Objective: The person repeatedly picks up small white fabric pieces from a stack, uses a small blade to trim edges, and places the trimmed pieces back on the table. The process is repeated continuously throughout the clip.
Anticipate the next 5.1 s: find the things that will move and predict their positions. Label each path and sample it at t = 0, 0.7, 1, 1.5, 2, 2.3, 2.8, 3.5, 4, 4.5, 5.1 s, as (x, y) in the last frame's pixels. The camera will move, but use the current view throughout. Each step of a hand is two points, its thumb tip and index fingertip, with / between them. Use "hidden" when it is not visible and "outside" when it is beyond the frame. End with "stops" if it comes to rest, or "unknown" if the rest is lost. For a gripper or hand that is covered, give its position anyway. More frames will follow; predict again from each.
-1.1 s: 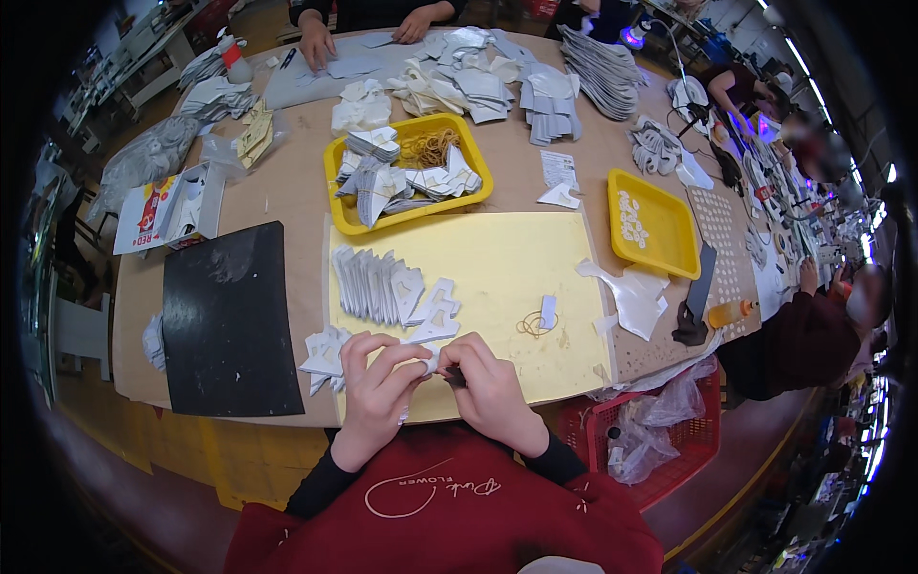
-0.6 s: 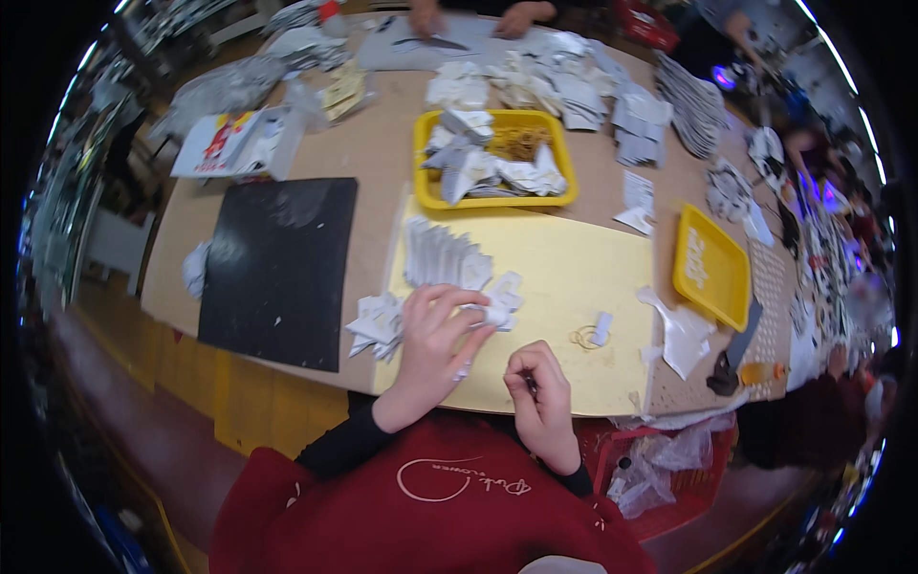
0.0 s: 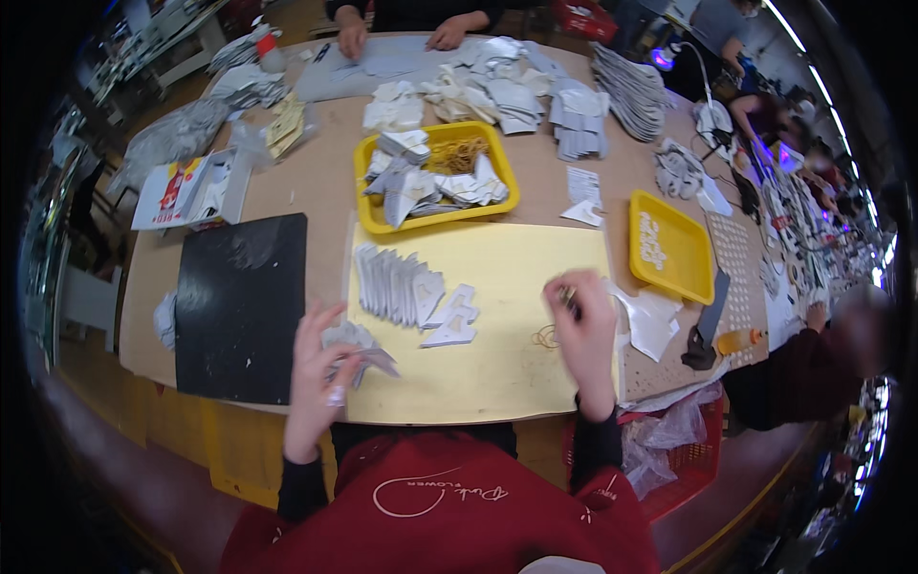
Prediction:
small black thread snips: (569, 301) (537, 325) (522, 333) (509, 382) (475, 367) (492, 364) (492, 366) (491, 369) (504, 368) (506, 376) (524, 361)
pointed white fabric piece with cutout: (584, 212) (481, 349) (471, 384) (452, 363) (453, 366) (453, 366) (452, 366) (452, 362) (453, 368) (471, 379) (484, 375)
left hand: (360, 362)/(356, 358) (434, 361)/(433, 342) (459, 384)/(464, 376) (435, 368)/(435, 363) (444, 373)/(444, 370) (444, 376)/(446, 371) (437, 372)/(438, 367) (442, 375)/(442, 372) (436, 373)/(439, 370) (463, 387)/(462, 377) (468, 370)/(466, 366)
right hand: (548, 291)/(555, 285) (516, 320)/(511, 311) (486, 354)/(476, 332) (500, 378)/(490, 352) (490, 377)/(461, 350) (494, 377)/(456, 353) (489, 376)/(473, 362) (487, 384)/(454, 363) (508, 378)/(500, 366) (474, 380)/(485, 357) (494, 362)/(501, 371)

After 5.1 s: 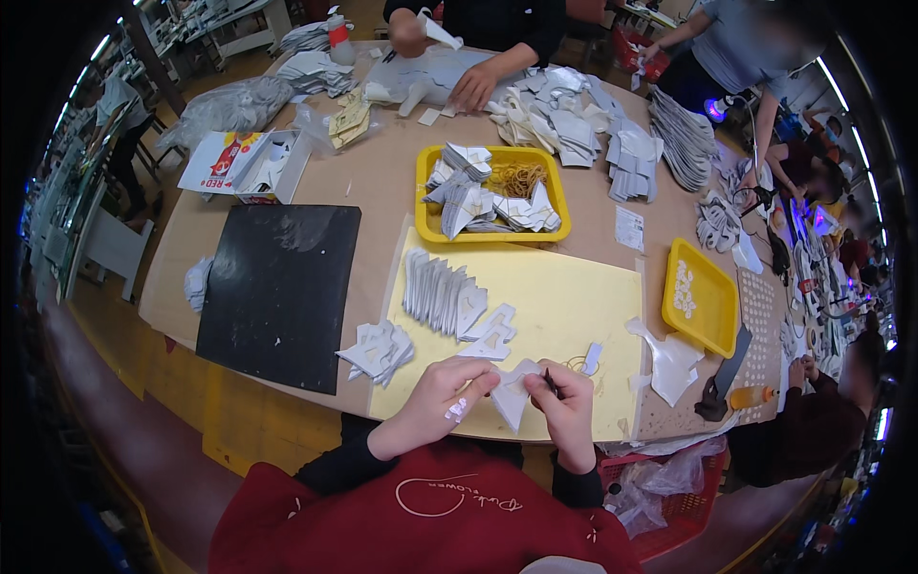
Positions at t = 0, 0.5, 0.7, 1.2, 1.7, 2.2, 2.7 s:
small black thread snips: (551, 383) (550, 380) (512, 397) (510, 391) (525, 387) (526, 383) (577, 320)
pointed white fabric piece with cutout: (514, 390) (489, 373) (482, 379) (480, 375) (486, 392) (480, 396) (459, 212)
left hand: (498, 383)/(495, 380) (470, 378)/(468, 377) (462, 382)/(457, 380) (455, 392)/(452, 390) (459, 398)/(449, 399) (455, 398)/(442, 399) (434, 225)/(432, 200)
right hand: (522, 379)/(527, 389) (534, 383)/(530, 354) (511, 399)/(500, 372) (501, 404)/(483, 385) (512, 393)/(510, 374) (533, 383)/(535, 383) (584, 317)/(581, 293)

